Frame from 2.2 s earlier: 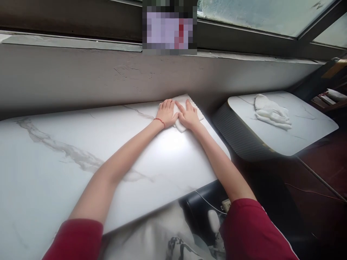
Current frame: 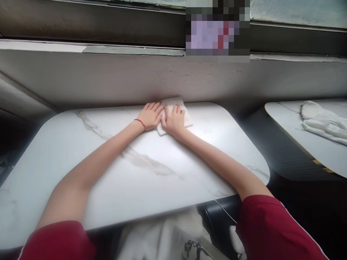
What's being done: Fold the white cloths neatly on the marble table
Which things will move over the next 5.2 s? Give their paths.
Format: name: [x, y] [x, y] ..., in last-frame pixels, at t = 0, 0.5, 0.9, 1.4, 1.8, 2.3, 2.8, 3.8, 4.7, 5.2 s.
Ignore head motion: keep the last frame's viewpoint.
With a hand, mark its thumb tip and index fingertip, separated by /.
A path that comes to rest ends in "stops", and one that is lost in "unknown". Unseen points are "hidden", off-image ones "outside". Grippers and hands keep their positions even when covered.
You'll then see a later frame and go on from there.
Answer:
folded white cloth: [172, 116] [174, 114] [170, 136] [152, 181] [126, 161] [106, 133] [86, 125] [65, 175] [116, 122] [124, 116]
left hand: [160, 115]/[163, 107] [159, 115]/[162, 102] [160, 130]/[165, 122] [135, 178]/[145, 159] [113, 154]/[119, 142] [96, 135]/[93, 121] [73, 130]/[72, 119] [53, 183]/[56, 163] [127, 122]/[117, 118] [131, 113]/[123, 109]
right hand: [164, 116]/[167, 106] [164, 115]/[166, 105] [166, 133]/[166, 125] [140, 183]/[140, 172] [121, 162]/[115, 154] [100, 137]/[93, 126] [75, 129]/[72, 120] [38, 211]/[31, 176] [118, 139]/[103, 126] [126, 128]/[114, 123]

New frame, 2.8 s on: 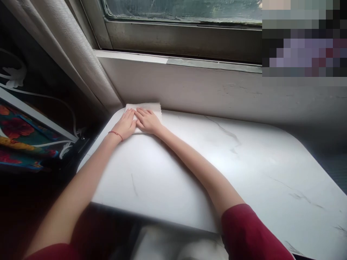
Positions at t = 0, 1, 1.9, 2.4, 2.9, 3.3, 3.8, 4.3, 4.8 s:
folded white cloth: [143, 118] [126, 156] [169, 121] [176, 117] [176, 119] [205, 152] [234, 175] [233, 133] [237, 131]
left hand: [135, 120]/[133, 111] [120, 159]/[122, 143] [179, 124]/[169, 118] [183, 116]/[175, 111] [176, 112]/[175, 111] [207, 140]/[205, 141] [233, 161]/[234, 160] [235, 125]/[232, 125] [238, 122]/[235, 122]
right hand: [136, 120]/[135, 111] [105, 177]/[106, 148] [167, 137]/[158, 122] [175, 129]/[166, 122] [173, 128]/[168, 117] [194, 163]/[193, 149] [206, 185]/[208, 163] [224, 140]/[218, 132] [232, 135]/[224, 128]

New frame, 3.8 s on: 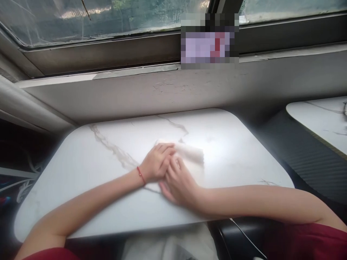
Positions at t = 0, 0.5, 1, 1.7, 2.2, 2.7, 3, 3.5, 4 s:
folded white cloth: [178, 168] [179, 128] [182, 125] [184, 128] [219, 170] [237, 186] [241, 178] [210, 130] [200, 121]
left hand: [169, 157]/[177, 154] [177, 121]/[178, 121] [180, 118]/[181, 117] [183, 123]/[182, 119] [214, 175]/[220, 158] [223, 198]/[232, 173] [234, 190]/[237, 164] [209, 139]/[208, 125] [198, 127]/[198, 116]
right hand: [157, 185]/[160, 163] [172, 136]/[169, 130] [178, 130]/[173, 125] [181, 134]/[175, 129] [227, 178]/[211, 163] [245, 201]/[229, 181] [252, 186]/[233, 170] [217, 128]/[207, 128] [207, 120]/[197, 118]

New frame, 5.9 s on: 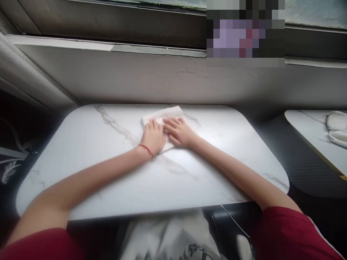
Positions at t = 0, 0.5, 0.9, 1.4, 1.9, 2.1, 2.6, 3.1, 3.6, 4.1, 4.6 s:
folded white cloth: [163, 128] [155, 113] [156, 113] [156, 114] [151, 150] [153, 171] [101, 193] [95, 138] [94, 124] [84, 164] [112, 177]
left hand: [162, 133]/[158, 124] [149, 115]/[148, 113] [150, 115]/[149, 107] [150, 116]/[149, 106] [139, 149]/[146, 140] [141, 158]/[141, 160] [106, 157]/[95, 164] [84, 132]/[87, 128] [87, 121]/[86, 114] [70, 150]/[68, 153] [98, 165]/[96, 168]
right hand: [169, 134]/[162, 128] [154, 117]/[150, 113] [155, 117]/[149, 113] [153, 117]/[150, 114] [142, 156]/[138, 147] [140, 176]/[139, 168] [111, 190]/[82, 164] [96, 143]/[87, 133] [88, 133]/[85, 122] [77, 170]/[73, 151] [108, 171]/[111, 168]

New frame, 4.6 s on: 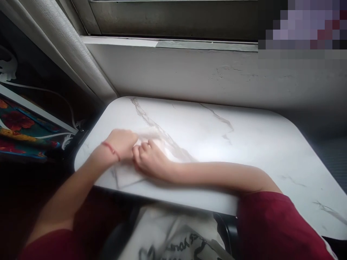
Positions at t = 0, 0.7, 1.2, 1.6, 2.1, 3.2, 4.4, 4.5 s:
folded white cloth: [140, 160] [171, 108] [175, 124] [198, 175] [203, 159] [214, 115] [271, 137] [273, 135]
left hand: [131, 148]/[129, 150] [168, 111]/[168, 110] [179, 130]/[179, 129] [189, 188]/[194, 192] [206, 182]/[212, 158] [216, 132]/[214, 108] unknown
right hand: [138, 155]/[139, 153] [170, 114]/[168, 105] [175, 131]/[178, 133] [208, 210]/[199, 213] [202, 192]/[199, 171] [205, 134]/[217, 109] [258, 166]/[274, 138] [262, 160]/[277, 133]

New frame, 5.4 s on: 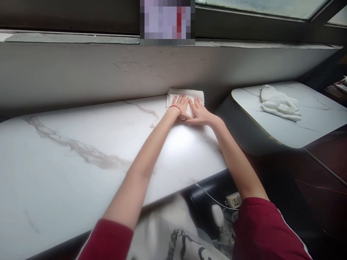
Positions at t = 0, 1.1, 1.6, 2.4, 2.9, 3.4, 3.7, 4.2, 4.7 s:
folded white cloth: [185, 103] [201, 148] [178, 138] [153, 109] [158, 119] [147, 168] [127, 145] [94, 118] [93, 118]
left hand: [190, 121]/[187, 99] [198, 171]/[205, 144] [184, 156]/[184, 134] [163, 120]/[156, 104] [164, 120]/[158, 108] [145, 172]/[145, 150] [127, 151]/[125, 134] [96, 124]/[92, 111] [95, 122]/[92, 110]
right hand: [180, 122]/[190, 99] [182, 171]/[206, 152] [165, 167]/[185, 139] [150, 131]/[155, 107] [148, 132]/[158, 120] [132, 206]/[146, 175] [117, 180]/[125, 146] [89, 139]/[91, 116] [87, 137]/[89, 115]

